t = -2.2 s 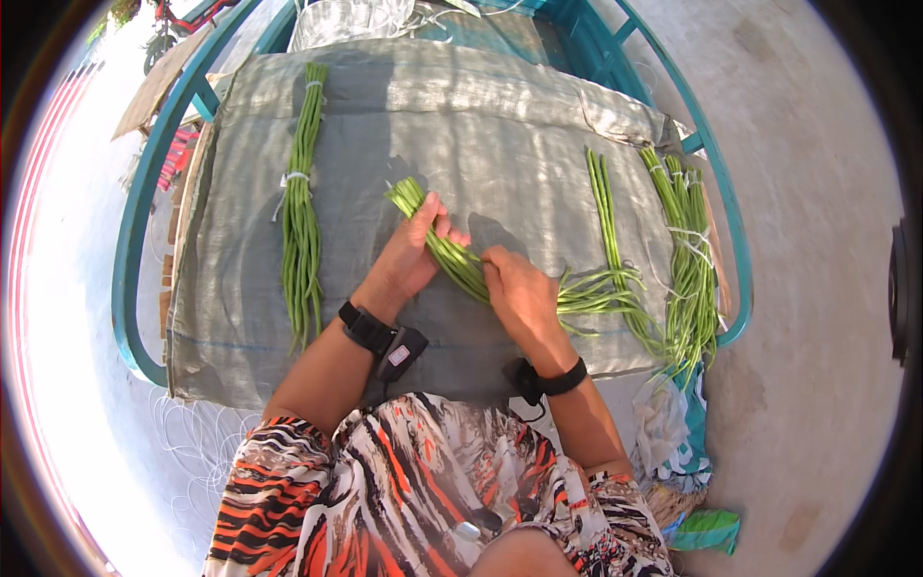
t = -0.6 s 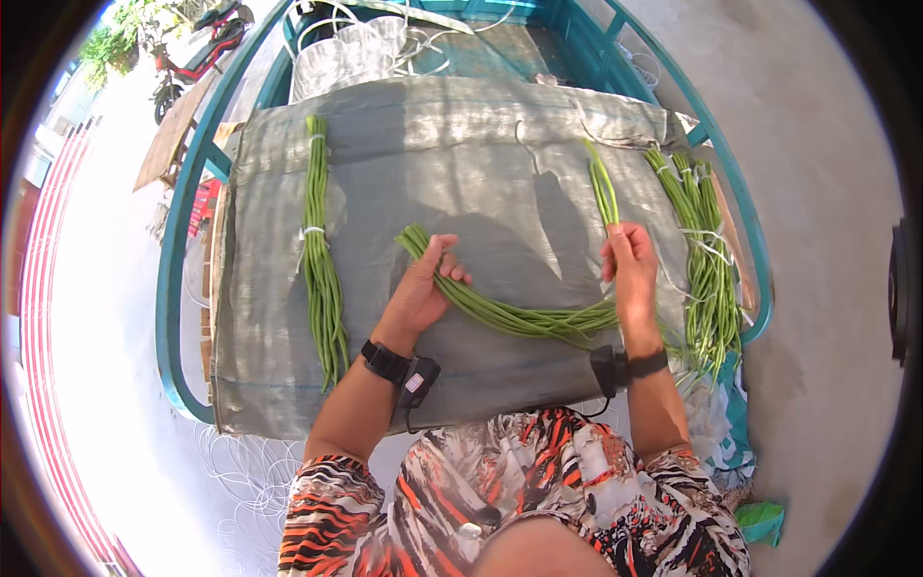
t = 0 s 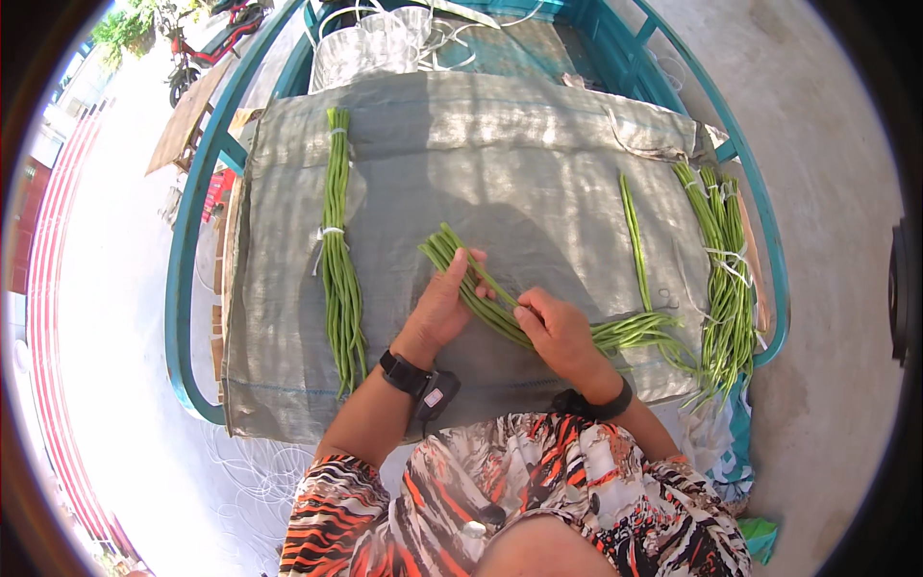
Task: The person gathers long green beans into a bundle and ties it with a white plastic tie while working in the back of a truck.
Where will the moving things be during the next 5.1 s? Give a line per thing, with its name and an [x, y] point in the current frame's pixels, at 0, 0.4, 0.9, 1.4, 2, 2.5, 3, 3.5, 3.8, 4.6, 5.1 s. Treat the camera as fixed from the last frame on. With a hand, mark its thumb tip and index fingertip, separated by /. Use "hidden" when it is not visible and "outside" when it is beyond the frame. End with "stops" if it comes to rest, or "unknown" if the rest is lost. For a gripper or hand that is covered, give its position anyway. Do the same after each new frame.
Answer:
bundle of long green beans: [508, 322] [506, 321] [538, 326] [532, 331] [530, 331] [532, 330] [515, 323] [516, 325] [520, 325] [511, 321] [530, 322]
few loose long green beans: [639, 263] [639, 263] [639, 263] [639, 263] [645, 258] [550, 283] [520, 301] [524, 297] [530, 286] hidden hidden
left hand: [456, 250]/[482, 256] [459, 249]/[481, 259] [460, 248]/[472, 266] [457, 247]/[470, 262] [458, 247]/[471, 264] [459, 246]/[476, 262] [461, 246]/[479, 259] [465, 248]/[478, 260] [463, 249]/[483, 259] [460, 247]/[475, 261] [432, 242]/[451, 259]
right hand: [521, 311]/[524, 305] [522, 316]/[527, 317] [587, 316]/[594, 317] [673, 297]/[677, 296] [635, 262]/[639, 259] [556, 295]/[552, 290] [525, 315]/[526, 310] [528, 309]/[531, 307] [537, 301]/[542, 299] [514, 321]/[524, 303] [553, 346]/[559, 322]

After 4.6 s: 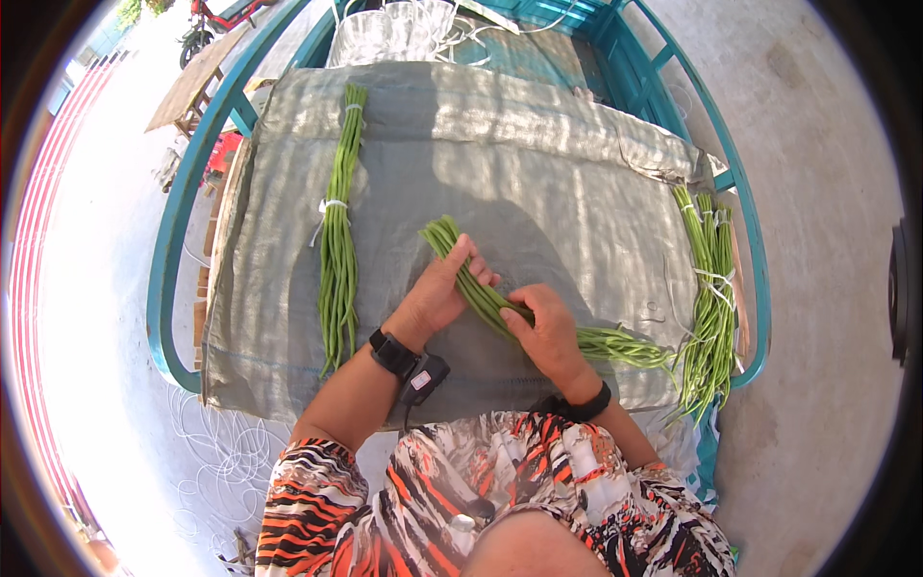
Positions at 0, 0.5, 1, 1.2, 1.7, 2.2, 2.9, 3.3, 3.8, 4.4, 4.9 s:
bundle of long green beans: [505, 314] [524, 318] [528, 312] [546, 317] [536, 317] [530, 315] [519, 307] [512, 305] [508, 301] [507, 297] [514, 307]
white plastic tie: [671, 293] [671, 293] [671, 293] [671, 293] [677, 294] [672, 299] [432, 229] [486, 239] [469, 224] [452, 244] [458, 239]
left hand: [463, 236]/[476, 252] [437, 227]/[453, 247] [436, 230]/[452, 250] [438, 226]/[452, 247] [449, 226]/[462, 249] [453, 224]/[464, 243] [497, 246]/[494, 238] [476, 231]/[470, 235] [474, 227]/[455, 242] [449, 269]/[428, 270] [437, 235]/[432, 234]
right hand: [507, 316]/[518, 299] [541, 345]/[550, 321] [634, 356]/[641, 344] [691, 369]/[690, 359] [683, 313]/[685, 311] [665, 298]/[671, 299] [480, 251]/[474, 256] [474, 238]/[474, 237] [481, 220]/[469, 221] [474, 230]/[467, 227] [444, 262]/[440, 262]

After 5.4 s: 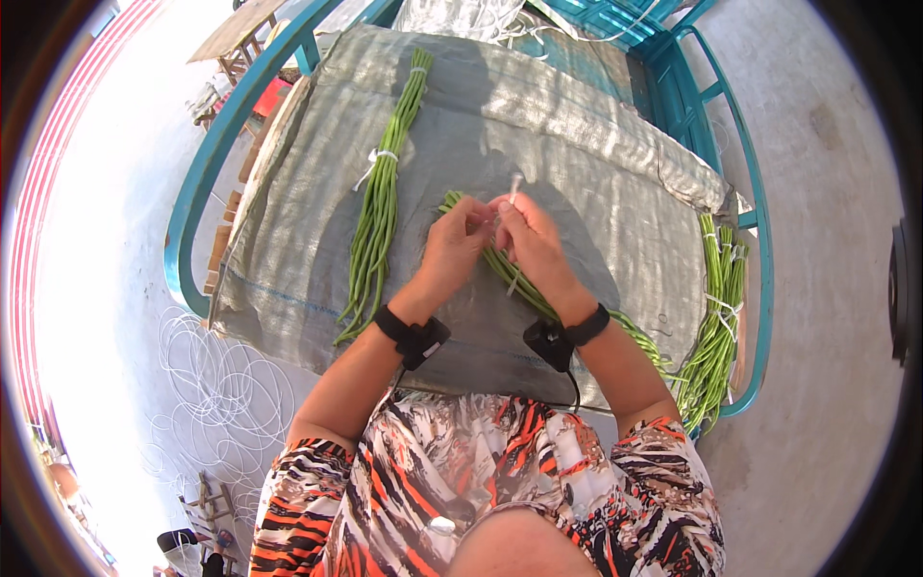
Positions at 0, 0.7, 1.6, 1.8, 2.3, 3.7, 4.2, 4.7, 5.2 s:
white plastic tie: [505, 209] [514, 233] [475, 226] [471, 225] [467, 195] [479, 203] [485, 202] [491, 209] [483, 225]
left hand: [488, 232]/[488, 218] [490, 219]/[497, 216] [485, 210]/[487, 217] [481, 204]/[477, 215] [478, 226]/[482, 209] [482, 215]/[471, 224] [486, 214]/[473, 222] [485, 208]/[472, 212] [480, 205]/[468, 208]
right hand: [504, 206]/[491, 215] [508, 206]/[488, 210] [490, 233]/[494, 218] [488, 232]/[491, 226] [487, 227]/[487, 227] [503, 232]/[510, 221] [489, 241]/[497, 239] [494, 260]/[502, 257] [500, 260]/[499, 240]

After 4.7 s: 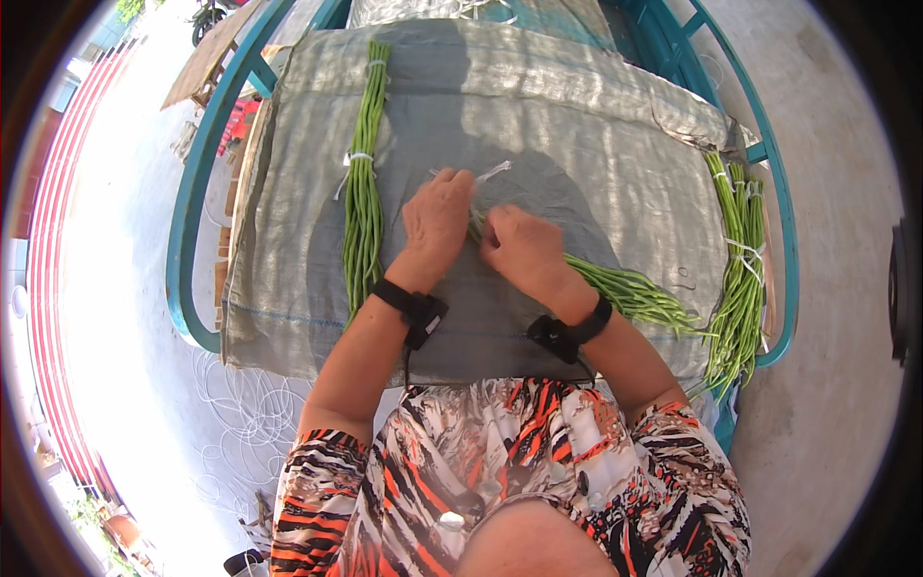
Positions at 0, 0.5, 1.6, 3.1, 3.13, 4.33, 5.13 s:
bundle of long green beans: [580, 268] [580, 268] [527, 254] [549, 245] [548, 245] [519, 232] [534, 241]
white plastic tie: [477, 188] [472, 206] [472, 213] [489, 143] [490, 143] [549, 112] [528, 135]
left hand: [470, 188]/[458, 195] [465, 186]/[454, 191] [454, 236]/[445, 222] [499, 191]/[535, 199] [502, 194]/[536, 202] [508, 214]/[529, 214] [553, 254]/[546, 249]
right hand: [490, 240]/[497, 235] [495, 239]/[490, 219] [517, 263]/[529, 233] [567, 273]/[583, 266] [562, 277]/[578, 271] [551, 110]/[534, 121] [532, 194]/[559, 214]

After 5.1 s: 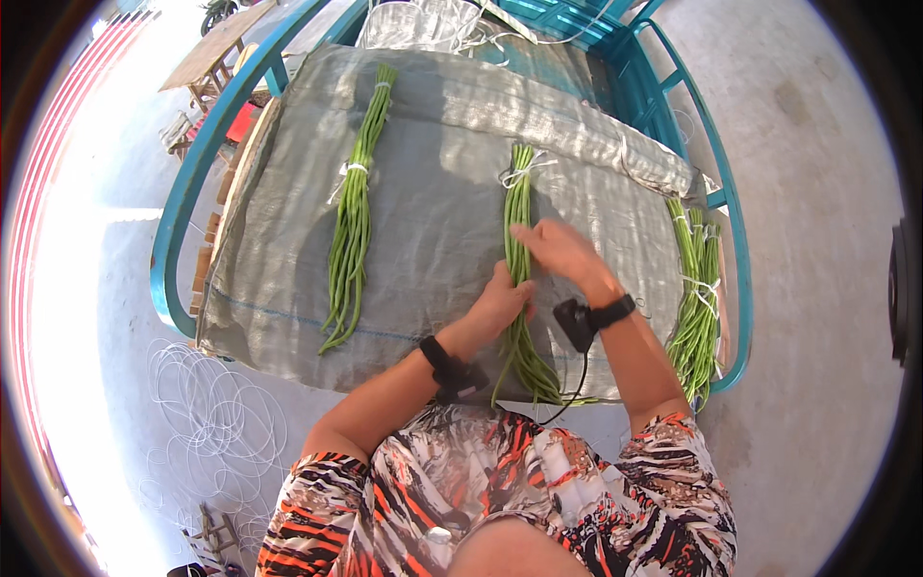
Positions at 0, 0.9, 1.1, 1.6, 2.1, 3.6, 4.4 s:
bundle of long green beans: [518, 268] [497, 276] [498, 275] [511, 285] [509, 281] [503, 290] [503, 290]
white plastic tie: [705, 299] [705, 299] [698, 294] [547, 264] [527, 284] [509, 264] [507, 269]
left hand: [533, 282]/[525, 278] [494, 250]/[513, 268] [495, 255]/[516, 269] [498, 257]/[521, 269] [511, 271]/[519, 272] [501, 243]/[501, 259] [501, 274]/[502, 262]
right hand: [518, 225]/[539, 247] [685, 291]/[689, 281] [709, 296]/[714, 292] [553, 281]/[550, 276] [541, 293]/[539, 287] [516, 279]/[519, 269] [514, 275]/[514, 276]

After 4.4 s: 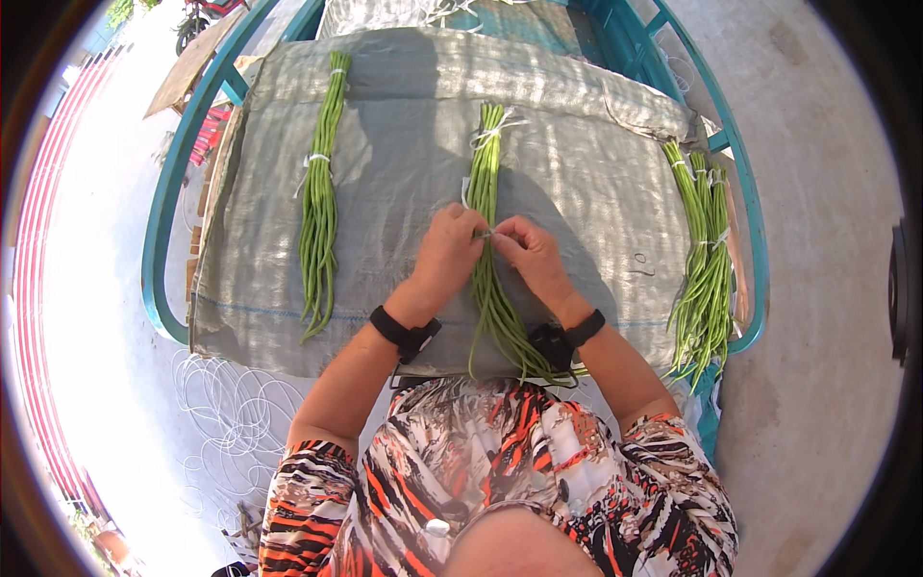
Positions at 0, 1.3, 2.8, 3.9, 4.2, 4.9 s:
bundle of long green beans: [483, 257] [483, 257] [502, 244] [429, 246] [439, 244] [473, 236]
white plastic tie: [490, 131] [490, 131] [502, 131] [466, 144] [463, 142] [456, 141]
white plastic tie: [486, 234] [486, 232] [498, 232] [438, 218] [453, 224] [448, 228]
left hand: [480, 240]/[479, 227] [464, 242]/[465, 239] [486, 240]/[484, 228] [436, 197]/[449, 213] [454, 204]/[462, 219] [489, 246]/[481, 254]
right hand: [495, 239]/[496, 240] [497, 231]/[498, 236] [496, 171]/[499, 172] [470, 154]/[476, 142] [482, 148]/[485, 145] [474, 143]/[467, 159]

